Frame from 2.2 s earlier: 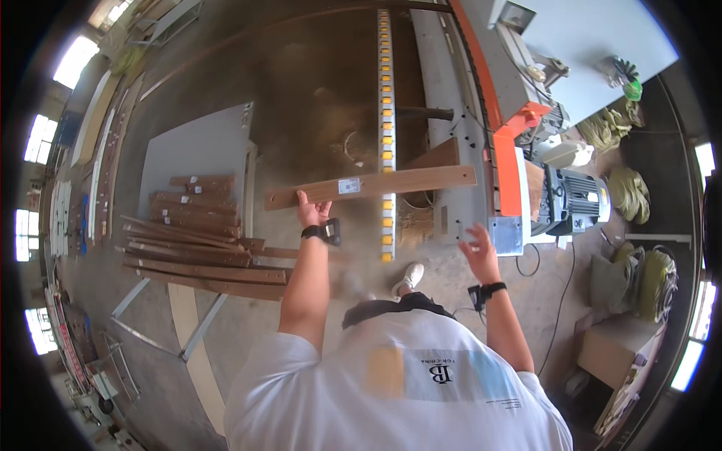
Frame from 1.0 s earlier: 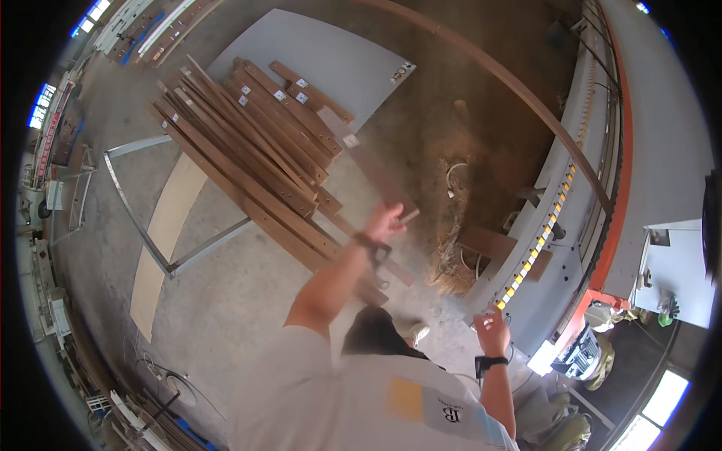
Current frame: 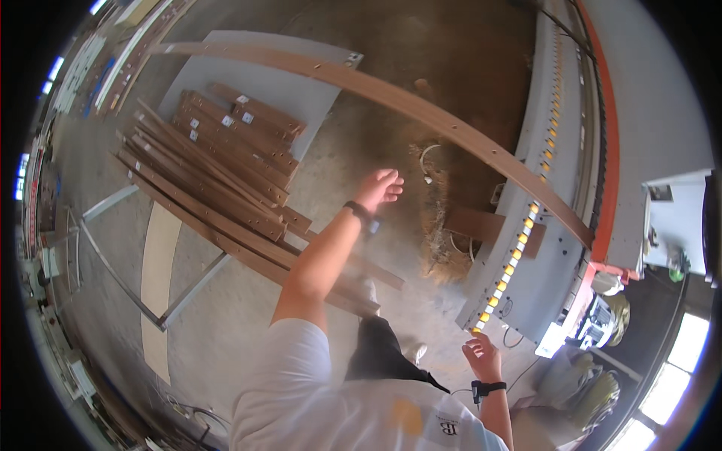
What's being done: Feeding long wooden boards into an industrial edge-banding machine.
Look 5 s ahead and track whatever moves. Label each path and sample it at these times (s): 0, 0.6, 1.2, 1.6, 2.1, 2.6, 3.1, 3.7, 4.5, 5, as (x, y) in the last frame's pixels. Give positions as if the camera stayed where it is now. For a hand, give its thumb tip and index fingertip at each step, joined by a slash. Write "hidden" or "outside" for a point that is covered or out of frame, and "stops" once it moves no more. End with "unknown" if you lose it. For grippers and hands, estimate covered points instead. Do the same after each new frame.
long brown wooden board: (395, 99) (449, 190) (359, 293) (283, 288) (225, 254) stops
medium brown wooden board: hidden hidden (598, 98) (598, 98) (598, 98) (598, 98) (598, 98) (598, 98) (515, 240) (491, 329)
left hand: (394, 168)/(395, 168) (386, 157)/(388, 154) (271, 245)/(280, 245) (282, 272)/(286, 266) (351, 338)/(352, 341) (411, 333)/(409, 333) (426, 317)/(425, 318) (442, 291)/(439, 293) (432, 197)/(444, 195) (349, 251)/(361, 252)
right hand: (466, 346)/(473, 333) (512, 362)/(518, 354) (539, 344)/(550, 326) (507, 379)/(516, 360) (428, 351)/(429, 338) (466, 354)/(466, 349) (466, 378)/(465, 373) (490, 365)/(489, 359) (543, 355)/(544, 346) (528, 331)/(541, 301)

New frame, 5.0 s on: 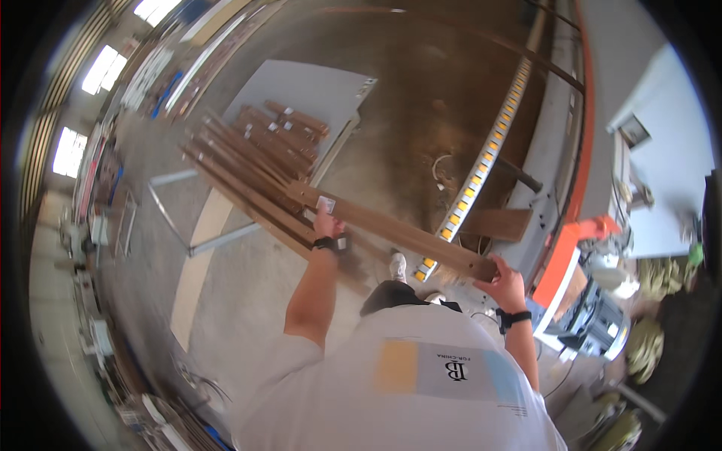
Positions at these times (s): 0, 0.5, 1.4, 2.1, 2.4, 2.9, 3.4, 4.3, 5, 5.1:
medium brown wooden board: (389, 229) (342, 181) (298, 146) (279, 134) stops
long brown wooden board: (485, 34) (485, 34) (485, 34) (485, 34) (402, 124) (366, 188) (320, 259) (251, 195) stops
left hand: (323, 196)/(335, 201) (391, 213)/(395, 209) (327, 166)/(331, 168) (399, 153)/(402, 157) (404, 117)/(408, 126) (363, 177)/(364, 173) (327, 247)/(330, 250) (308, 246)/(315, 244) (392, 178)/(395, 179) (404, 158)/(406, 161)
right hand: (477, 283)/(491, 252) (402, 240)/(412, 216) (434, 256)/(442, 245) (457, 286)/(466, 278) (461, 317)/(471, 314) (501, 327)/(530, 314) (500, 379)/(523, 358) (415, 327)/(421, 300) (457, 319)/(467, 308) (459, 323)/(469, 313)

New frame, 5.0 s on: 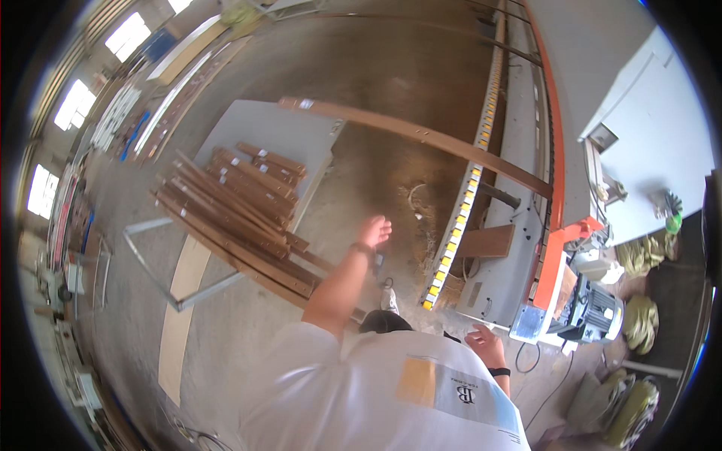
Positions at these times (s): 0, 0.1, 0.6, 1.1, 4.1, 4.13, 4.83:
long brown wooden board: (423, 134) (423, 134) (455, 153) (440, 255) (231, 261) (232, 261) (237, 266)
left hand: (383, 214)/(384, 215) (393, 193)/(393, 196) (412, 167)/(413, 169) (342, 226)/(346, 236) (262, 255)/(256, 255) (254, 250)/(255, 253) (307, 287)/(303, 296)
right hand: (468, 338)/(474, 326) (470, 341)/(477, 330) (473, 355)/(481, 347) (510, 331)/(530, 309) (455, 329)/(456, 318) (456, 328)/(457, 317) (434, 275)/(432, 265)

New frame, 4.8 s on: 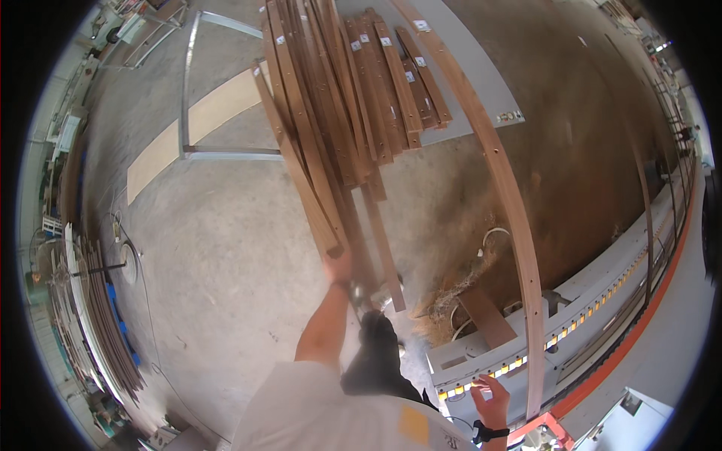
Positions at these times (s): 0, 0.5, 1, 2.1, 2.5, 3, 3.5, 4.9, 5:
long brown wooden board: (296, 169) (285, 136) (286, 111) (286, 111) (286, 111) hidden hidden hidden hidden
long brown wooden board: (500, 167) (500, 167) (524, 202) (367, 171) (359, 151) (359, 151) hidden hidden hidden
long brown wooden board: (634, 147) (634, 147) (634, 147) (634, 147) (634, 147) (542, 255) (491, 287) (352, 224) (351, 223)
left hand: (347, 246)/(334, 247) (320, 199)/(299, 203) (515, 209)/(510, 212) (407, 278)/(411, 284) (412, 264)/(409, 255) (527, 212)/(526, 218) (499, 236)/(497, 230) (389, 333)/(391, 328) (387, 334)/(390, 329)
right hand: (475, 387)/(482, 375) (488, 376)/(496, 365) (503, 392)/(528, 381) (434, 363)/(449, 335) (455, 387)/(466, 373) (437, 434)/(449, 429) (466, 447)/(482, 449) (391, 393)/(419, 377) (390, 393)/(417, 378)

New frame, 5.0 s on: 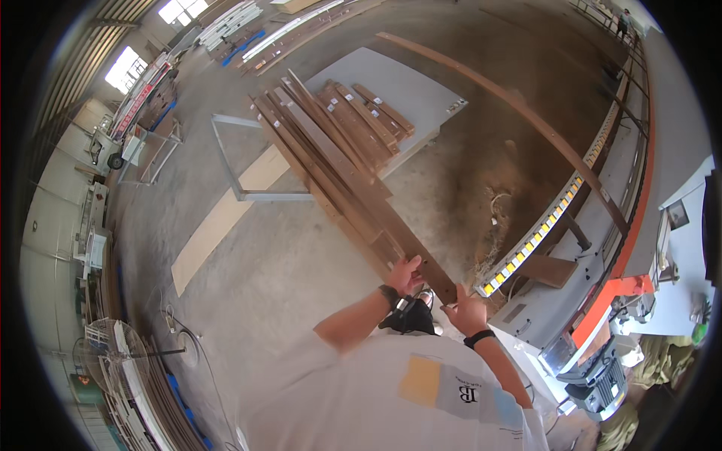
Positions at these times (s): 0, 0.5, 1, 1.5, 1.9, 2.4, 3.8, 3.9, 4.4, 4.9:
long brown wooden board: (367, 200) (349, 173) (349, 173) (349, 173) hidden hidden hidden hidden hidden hidden
long brown wooden board: (528, 113) (528, 113) (528, 113) (536, 166) (540, 208) (401, 213) (338, 164) stops
long brown wooden board: hidden hidden hidden (561, 96) (561, 96) (561, 96) (561, 96) (561, 96) (561, 96) (481, 205)
left hand: (419, 256)/(421, 255) (396, 232)/(392, 230) (461, 214)/(462, 218) (506, 168)/(507, 174) (467, 189)/(466, 189) (410, 226)/(411, 225) (388, 232)/(380, 227) (400, 248)/(397, 241) (487, 183)/(485, 190) (478, 182)/(481, 184)
right hand: (443, 308)/(459, 284) (441, 297)/(452, 269) (493, 341)/(498, 334) (494, 358)/(501, 355) (549, 360)/(569, 355) (517, 395)/(534, 376) (471, 306)/(477, 287) (474, 308)/(480, 291) (494, 333)/(500, 327) (524, 351)/(534, 349)

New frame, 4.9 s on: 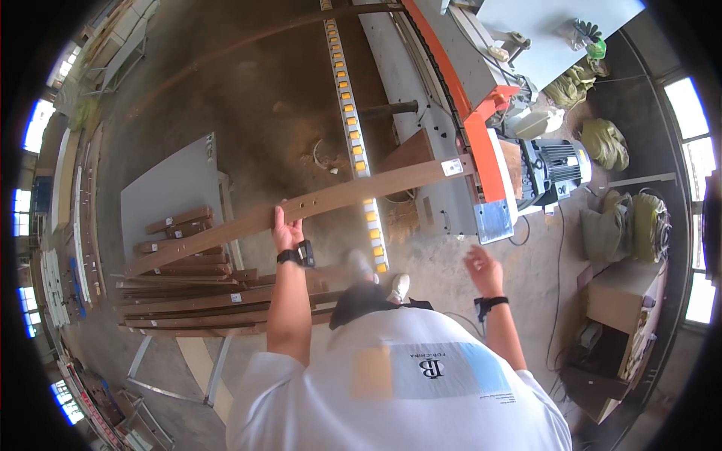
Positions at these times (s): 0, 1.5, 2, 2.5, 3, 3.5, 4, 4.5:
long brown wooden board: (302, 206) (240, 318) (205, 301) (205, 301) (205, 301) hidden hidden hidden
long brown wooden board: (265, 34) (265, 34) (265, 34) (265, 34) (298, 205) (275, 331) (280, 348) (239, 354)
left hand: (276, 206)/(281, 200) (331, 305)/(332, 301) (285, 293)/(286, 287) (291, 216)/(296, 215) (274, 204)/(277, 201) (269, 294)/(277, 294) (289, 305)/(288, 298) (344, 302)/(348, 297)
right hand: (466, 259)/(472, 245) (373, 330)/(352, 311) (402, 305)/(391, 287) (428, 286)/(425, 270) (459, 260)/(462, 246) (494, 264)/(491, 237) (474, 294)/(468, 274) (371, 318)/(356, 299)

